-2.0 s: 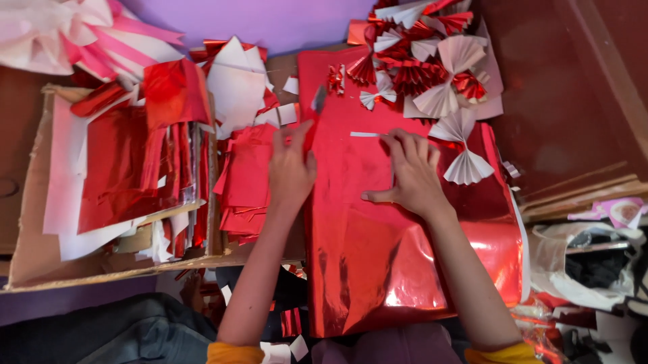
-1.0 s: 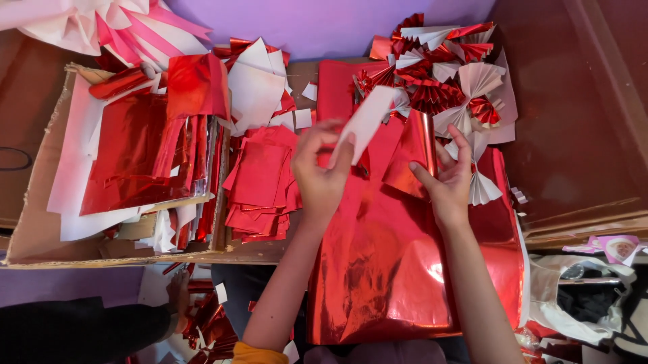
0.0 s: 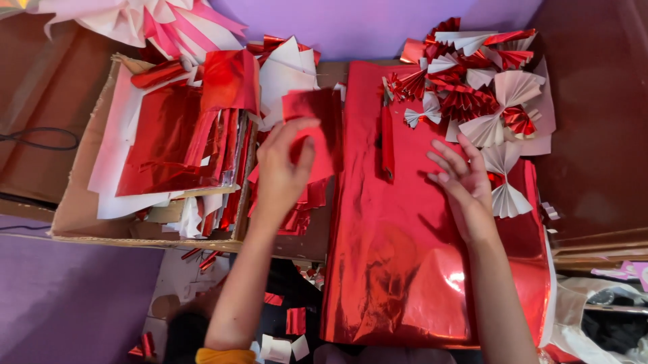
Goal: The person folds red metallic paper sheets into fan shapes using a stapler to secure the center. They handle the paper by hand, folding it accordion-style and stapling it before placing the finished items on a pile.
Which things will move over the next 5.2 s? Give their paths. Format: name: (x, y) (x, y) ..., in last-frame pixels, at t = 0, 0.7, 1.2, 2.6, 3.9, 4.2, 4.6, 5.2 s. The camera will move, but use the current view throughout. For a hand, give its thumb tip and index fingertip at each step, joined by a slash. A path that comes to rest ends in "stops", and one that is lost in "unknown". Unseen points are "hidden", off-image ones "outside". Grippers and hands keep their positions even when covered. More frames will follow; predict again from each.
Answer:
small red foil piece: (313, 131) (311, 163) hidden hidden hidden hidden hidden hidden
white-backed red foil sheet: (287, 73) (287, 73) (282, 91) (392, 197) (379, 120) (353, 128) (355, 131) (414, 123)
curled red foil sheet: hidden hidden hidden (356, 95) (336, 78) stops
left hand: (310, 140)/(320, 122) (322, 102)/(306, 89) (333, 75)/(302, 65) (311, 96)/(308, 74) (390, 172)/(404, 131) (393, 146)/(394, 111) (394, 146)/(376, 99) (397, 144)/(390, 123)
right hand: (441, 177)/(459, 135) (448, 169)/(447, 143) (453, 176)/(445, 161) (449, 170)/(479, 140) (415, 163)/(433, 142) (417, 166)/(418, 155) (405, 170)/(420, 146) (417, 157)/(423, 150)

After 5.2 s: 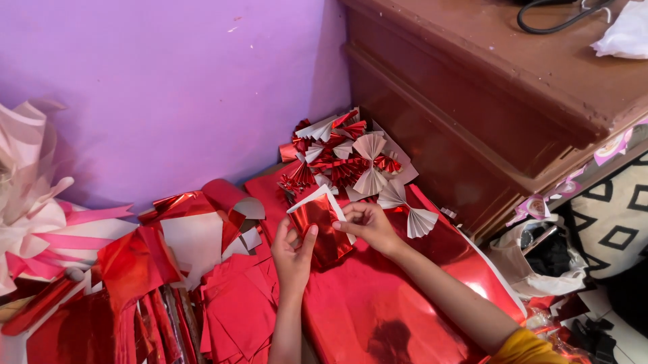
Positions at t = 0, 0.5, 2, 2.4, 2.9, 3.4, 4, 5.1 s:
red utility knife: hidden hidden (305, 224) (262, 222) (301, 238) (290, 237) (288, 236) (276, 238)
white-backed red foil sheet: (322, 227) (324, 226) (348, 234) (344, 240) (343, 244) (342, 244) (342, 238) (330, 236)
left hand: (317, 228)/(301, 215) (325, 220)/(317, 234) (307, 235)/(300, 227) (270, 230)/(257, 215) (327, 240)/(323, 236) (314, 239)/(311, 237) (315, 237)/(312, 234) (301, 237)/(297, 231)
right hand: (336, 227)/(338, 220) (342, 220)/(339, 221) (357, 222)/(358, 220) (354, 225)/(353, 225) (350, 229)/(350, 228) (349, 230)/(350, 226) (344, 229)/(345, 230) (337, 250)/(323, 234)

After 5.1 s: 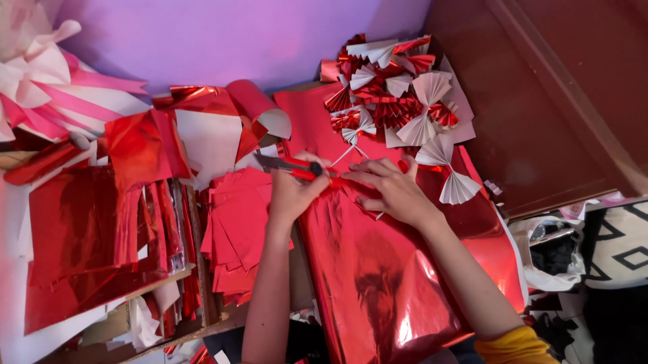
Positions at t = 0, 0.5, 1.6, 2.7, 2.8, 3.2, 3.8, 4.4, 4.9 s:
red utility knife: (299, 170) (299, 176) (288, 179) (291, 208) (295, 215) (305, 209) (322, 240) (338, 259) (333, 251)
left hand: (327, 176)/(324, 169) (327, 187)/(326, 178) (313, 161)/(310, 155) (311, 205)/(297, 200) (314, 212)/(300, 206) (325, 206)/(323, 189) (344, 236)/(341, 221) (359, 257)/(356, 241) (351, 250)/(348, 233)

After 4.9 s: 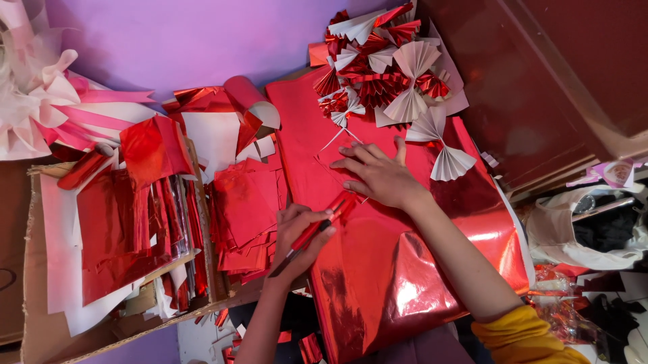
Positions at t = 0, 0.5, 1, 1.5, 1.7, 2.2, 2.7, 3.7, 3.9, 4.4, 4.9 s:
red utility knife: (316, 231) (297, 207) (288, 194) (303, 215) (312, 225) (323, 235) (292, 202) (242, 202) (255, 205) (290, 225) (292, 231)
white-backed red foil sheet: (351, 166) (349, 165) (349, 165) (349, 164) (350, 165) (351, 165) (347, 174) (339, 192) (339, 187) (342, 193) (338, 189)
left hand: (333, 229)/(330, 213) (313, 205)/(309, 190) (304, 186)/(298, 173) (321, 212)/(316, 196) (330, 222)/(325, 205) (341, 234)/(337, 214) (308, 198)/(302, 183) (270, 204)/(267, 197) (266, 219)/(255, 202) (284, 244)/(285, 217) (293, 239)/(297, 216)
right hand: (346, 183)/(340, 168) (347, 183)/(340, 170) (347, 182)/(340, 169) (352, 173)/(338, 169) (353, 174)/(337, 169) (353, 174)/(337, 169) (353, 174)/(339, 170) (343, 205)/(348, 169) (335, 186)/(352, 172) (334, 179)/(351, 175) (328, 179)/(344, 177)

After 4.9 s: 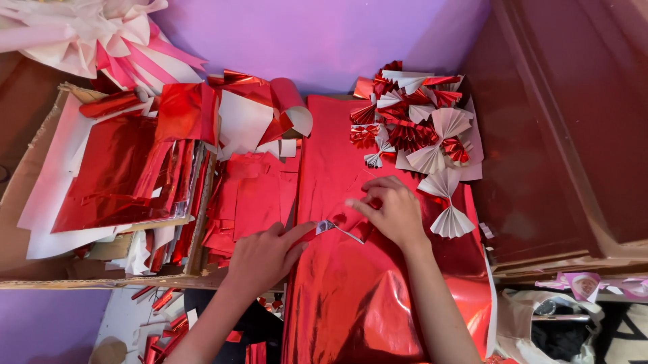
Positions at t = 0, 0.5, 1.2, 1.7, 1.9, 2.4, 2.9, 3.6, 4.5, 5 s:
red utility knife: (302, 237) (300, 236) (299, 233) (296, 229) (297, 229) (300, 226) (301, 224) (309, 217) (316, 212) (319, 210)
left hand: (301, 244)/(310, 225) (303, 246)/(314, 227) (306, 241)/(319, 224) (307, 237)/(321, 221) (301, 240)/(311, 222) (305, 235)/(317, 219) (309, 232)/(320, 217) (315, 224)/(327, 208) (319, 221)/(327, 205) (323, 218)/(332, 201)
right hand: (352, 203)/(365, 207) (346, 221)/(353, 182) (349, 221)/(352, 182) (348, 224)/(349, 182) (348, 223)/(350, 182) (352, 227)/(349, 184) (349, 208)/(346, 191) (347, 223)/(346, 181) stops

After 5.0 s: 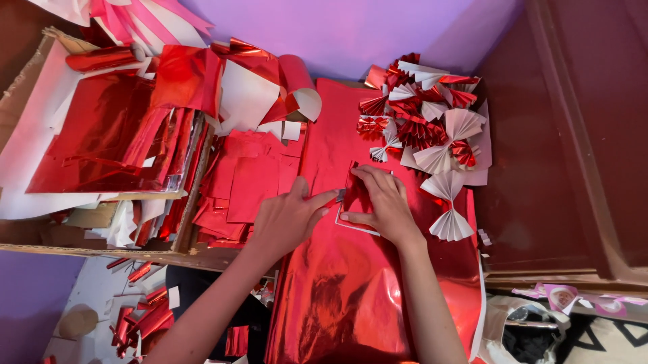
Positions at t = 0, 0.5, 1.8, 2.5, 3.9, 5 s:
red utility knife: (322, 201) (325, 195) (324, 182) (332, 128) (342, 124) hidden
white-backed red foil sheet: (359, 199) (361, 199) (359, 201) (352, 210) (355, 153) (364, 146)
small red foil piece: hidden hidden hidden hidden (415, 188) (362, 163)
left hand: (322, 210)/(334, 193) (325, 204)/(334, 187) (328, 189)/(335, 173) (330, 151)/(336, 135) (355, 162)/(343, 163) (354, 152)/(359, 138)
right hand: (344, 219)/(351, 172) (344, 218)/(353, 172) (345, 220)/(352, 175) (353, 210)/(363, 173) (423, 183)/(431, 180) (363, 157)/(371, 167)

